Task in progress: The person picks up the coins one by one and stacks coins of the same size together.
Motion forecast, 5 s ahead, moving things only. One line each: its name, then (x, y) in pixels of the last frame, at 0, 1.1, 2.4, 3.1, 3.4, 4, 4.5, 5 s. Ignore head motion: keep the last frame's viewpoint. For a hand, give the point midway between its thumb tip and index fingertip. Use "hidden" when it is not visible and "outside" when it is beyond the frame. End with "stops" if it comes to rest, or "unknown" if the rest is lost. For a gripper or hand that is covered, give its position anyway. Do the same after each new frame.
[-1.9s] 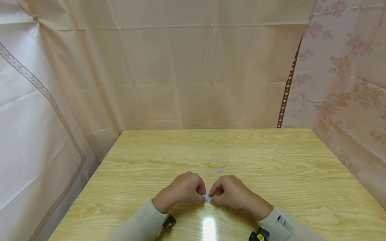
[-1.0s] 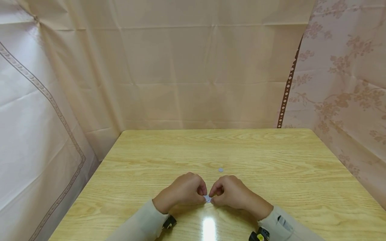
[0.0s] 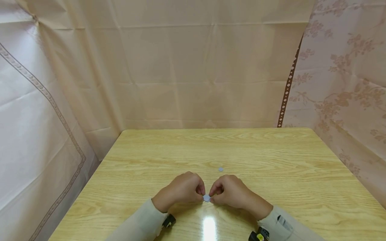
right hand: (211, 200) (211, 199) (216, 187) (224, 180) (227, 180) (226, 194) (226, 197) (225, 200)

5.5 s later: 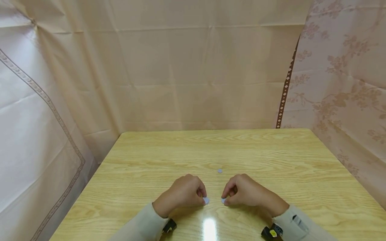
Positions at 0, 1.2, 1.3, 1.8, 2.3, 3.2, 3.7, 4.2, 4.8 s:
left hand: (205, 202) (210, 195) (210, 192) (212, 182) (215, 174) (220, 174) (220, 174) (218, 175) (216, 176)

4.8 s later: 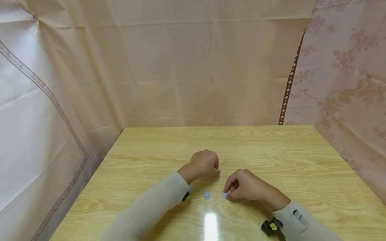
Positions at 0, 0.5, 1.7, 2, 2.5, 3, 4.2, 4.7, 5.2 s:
small silver coin: (220, 171) (219, 172) (223, 191) (224, 192) stops
left hand: (217, 172) (217, 173) (222, 192) (223, 194) stops

